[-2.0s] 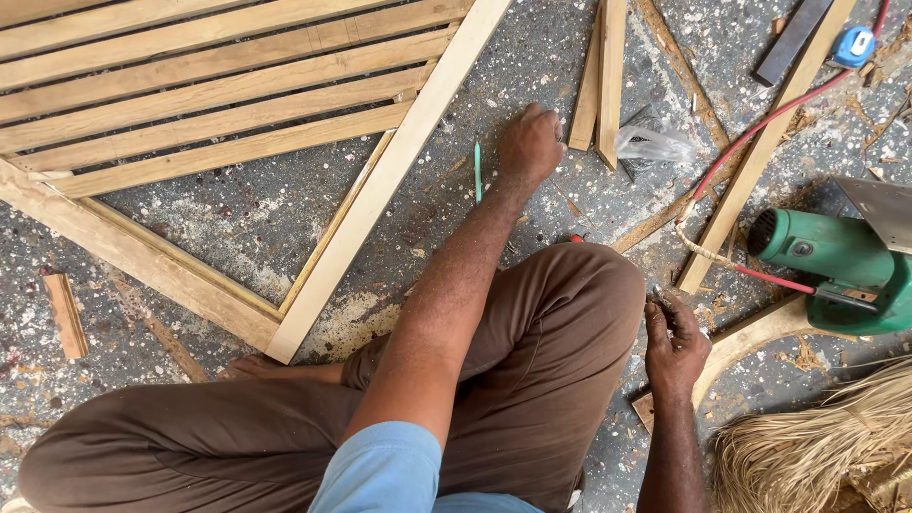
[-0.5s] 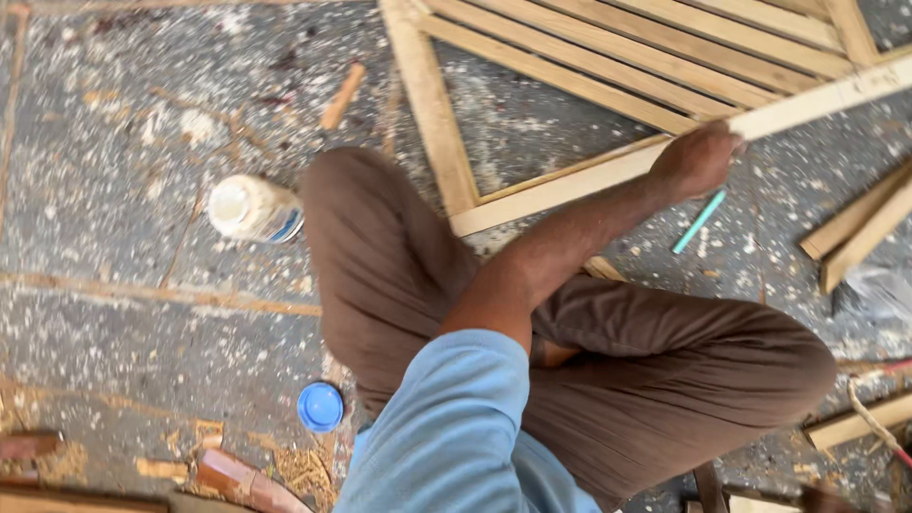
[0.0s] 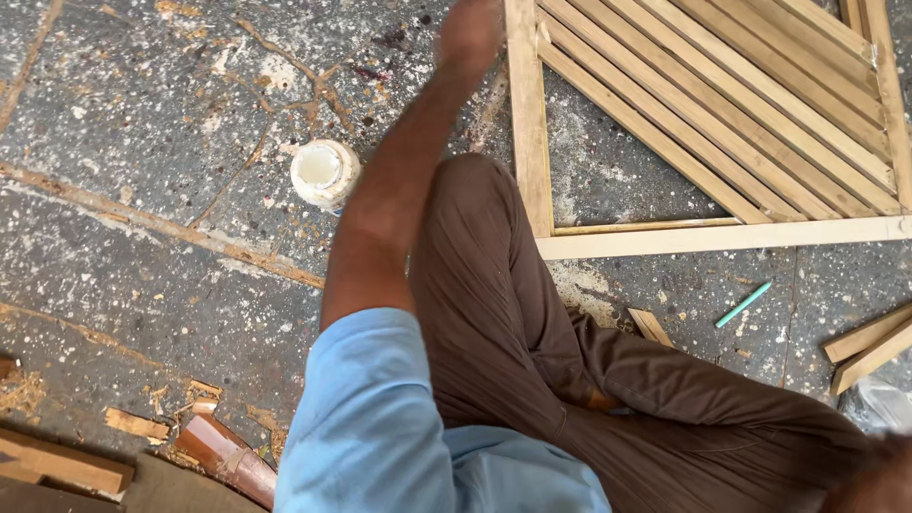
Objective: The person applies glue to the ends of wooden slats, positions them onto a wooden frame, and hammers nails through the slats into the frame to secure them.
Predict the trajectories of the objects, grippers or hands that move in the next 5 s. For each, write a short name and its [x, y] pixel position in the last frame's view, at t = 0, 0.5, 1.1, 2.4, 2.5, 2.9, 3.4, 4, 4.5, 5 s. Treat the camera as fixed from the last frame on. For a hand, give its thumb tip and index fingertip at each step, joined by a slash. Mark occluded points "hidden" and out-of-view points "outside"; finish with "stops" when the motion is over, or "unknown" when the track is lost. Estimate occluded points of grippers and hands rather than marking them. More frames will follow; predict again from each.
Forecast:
small reddish wood block: [450, 79] [455, 56] [731, 254] [722, 278] [722, 278] [719, 277] [723, 266] [732, 270] [740, 273] [740, 273]
slatted wooden frame: [712, 100] [712, 100] [712, 100] [712, 100] [712, 100] [712, 100] [674, 100] stops
left hand: [502, 12]/[497, 11] [439, 68]/[435, 58] [676, 216]/[676, 213] [633, 226]/[633, 224] [627, 222]/[631, 226] [620, 277]/[620, 217] [614, 270]/[617, 223] [620, 268]/[619, 226] [656, 232]/[657, 219] [726, 215]/[730, 208]
right hand: [877, 424]/[892, 420] [757, 317]/[780, 299] [723, 265]/[745, 254] [700, 284]/[735, 285] [700, 284]/[735, 285] [700, 293]/[741, 284] [716, 271]/[738, 263] [736, 252]/[805, 242] [786, 272]/[860, 260] [639, 501]/[664, 489]

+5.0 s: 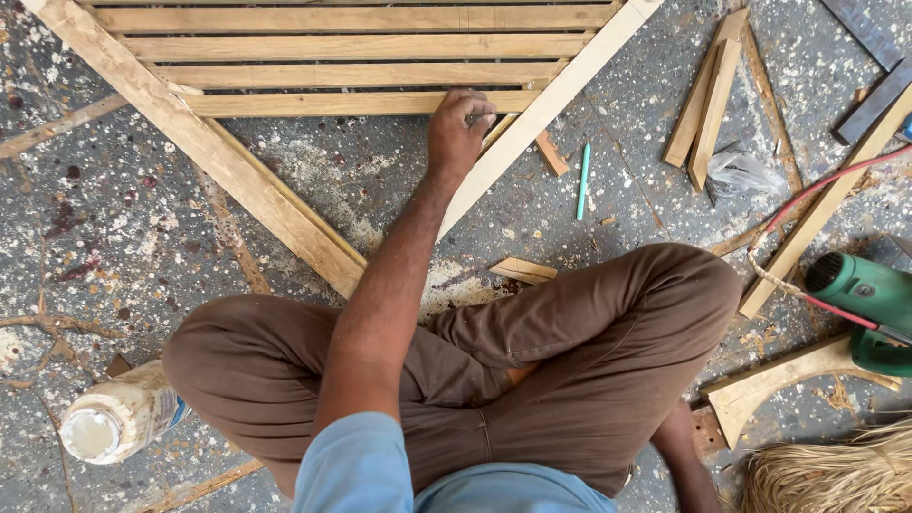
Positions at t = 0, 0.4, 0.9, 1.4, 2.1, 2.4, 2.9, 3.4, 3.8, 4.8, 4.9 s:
hammer with wooden handle: hidden hidden [781, 319] [637, 157] [627, 170] [626, 167] [625, 168] [662, 87] [630, 100] [574, 117] [578, 113]
left hand: [498, 110]/[494, 105] [518, 96]/[518, 94] [518, 102]/[517, 102] [518, 98]/[517, 94] [512, 105]/[512, 102] [515, 106]/[514, 102] [518, 105]/[516, 102] [523, 103]/[522, 99] [522, 107]/[521, 101] [525, 106]/[517, 70] [525, 108]/[517, 70]
right hand: [625, 390]/[637, 361] [651, 395]/[670, 373] [778, 303]/[804, 290] [605, 195]/[621, 175] [598, 202]/[612, 185] [597, 202]/[610, 187] [596, 204]/[611, 185] [630, 141]/[674, 113] [615, 155]/[655, 115] [603, 149]/[597, 121] [606, 147]/[600, 120]

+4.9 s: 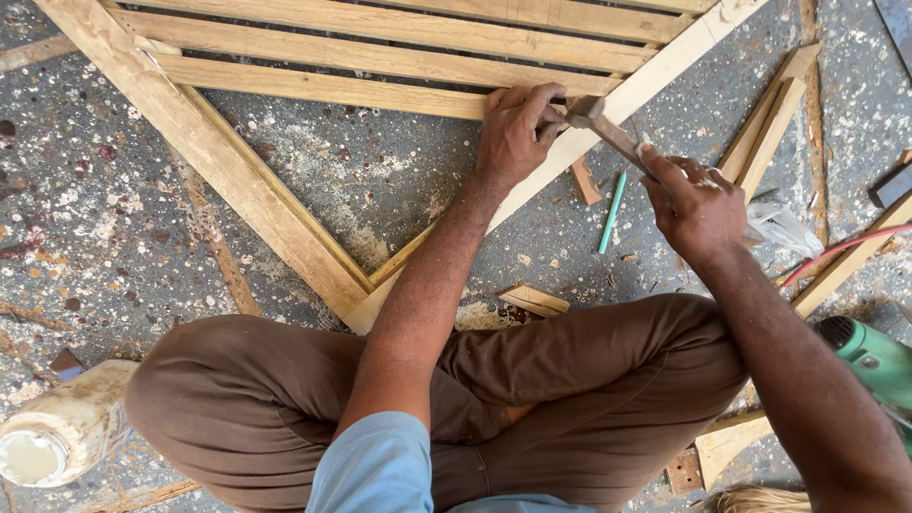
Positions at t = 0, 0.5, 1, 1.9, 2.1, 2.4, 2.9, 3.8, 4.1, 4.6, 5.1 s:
hammer with wooden handle: [621, 141] [612, 144] [639, 139] [629, 139] [607, 138] [615, 142] [623, 126] [640, 144] [635, 127] [658, 132] [617, 133]
left hand: [562, 123]/[564, 83] [564, 116]/[570, 77] [564, 127]/[566, 86] [544, 121]/[547, 115] [543, 116]/[546, 114] stops
right hand: [644, 183]/[646, 154] [643, 181]/[643, 158] [650, 180]/[664, 155] [642, 169]/[649, 152] [643, 171]/[637, 150] [634, 175]/[632, 149] [647, 166]/[645, 141] [641, 163]/[647, 150] [652, 162]/[657, 136] [650, 161]/[659, 154] [638, 169]/[651, 146]

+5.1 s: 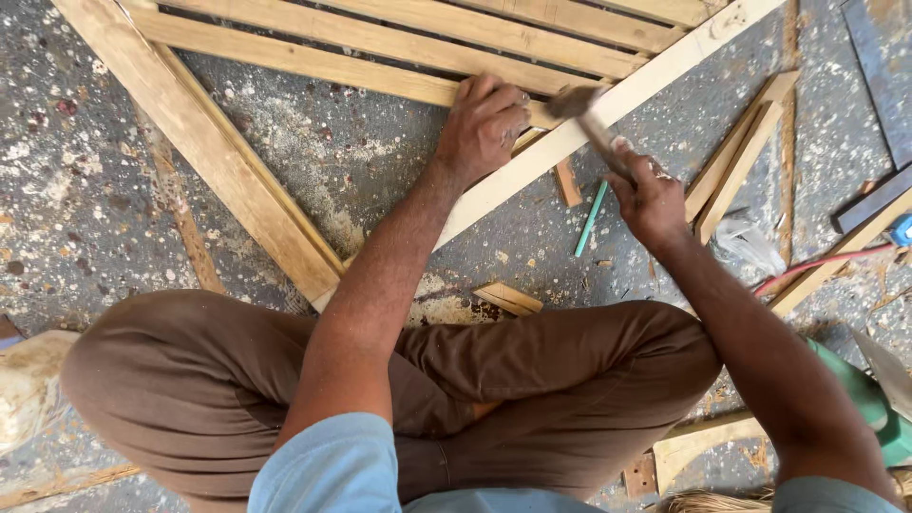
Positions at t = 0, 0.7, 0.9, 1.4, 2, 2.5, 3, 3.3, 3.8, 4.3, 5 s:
hammer with wooden handle: [600, 138] [597, 137] [615, 141] [740, 198] [627, 435] [611, 450] [615, 461] [618, 460] [622, 459] [790, 258] [612, 150]
left hand: [527, 112]/[528, 114] [528, 114]/[528, 115] [528, 126]/[521, 133] [519, 115]/[532, 111] [622, 217]/[624, 214] [598, 186]/[621, 183] [553, 106]/[556, 97] [554, 110]/[553, 109] [552, 113]/[553, 109] [552, 113]/[555, 109] [559, 115]/[560, 79]
right hand: [617, 176]/[632, 154] [615, 170]/[621, 146] [613, 171]/[625, 148] [718, 237]/[753, 219] [632, 395]/[653, 373] [629, 391]/[650, 369] [635, 392]/[656, 369] [638, 391]/[659, 366] [649, 389]/[658, 372] [755, 285]/[809, 270] [617, 195]/[636, 163]

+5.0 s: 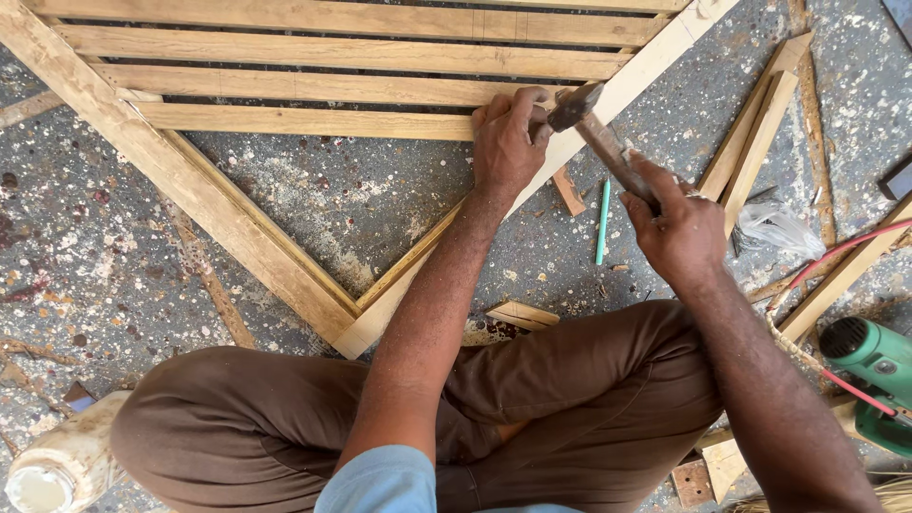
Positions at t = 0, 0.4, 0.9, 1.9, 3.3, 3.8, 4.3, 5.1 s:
hammer with wooden handle: [610, 151] [601, 146] [601, 151] [677, 126] [631, 133] [606, 139] [652, 139] [618, 151]
left hand: [552, 122]/[546, 88] [550, 121]/[542, 94] [554, 121]/[545, 88] [573, 125]/[572, 111] [522, 142]/[522, 128] stops
right hand: [622, 197]/[637, 161] [623, 193]/[629, 162] [625, 194]/[634, 162] [668, 178]/[701, 144] [635, 180]/[645, 159] [634, 182]/[640, 150] [643, 176]/[655, 172] [622, 185]/[635, 164]

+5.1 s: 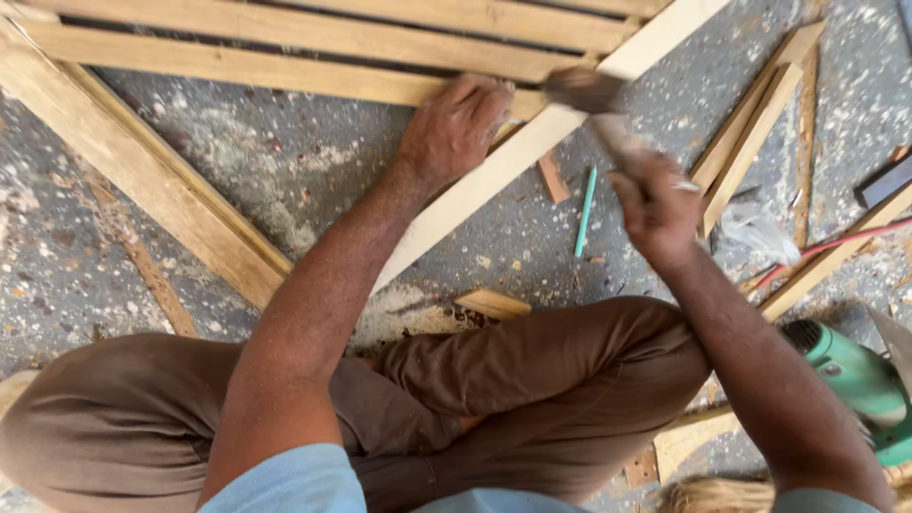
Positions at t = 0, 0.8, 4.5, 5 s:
hammer with wooden handle: [610, 133] [584, 129] hidden [685, 432]
left hand: [508, 108]/[504, 97] [503, 103]/[503, 91] outside outside

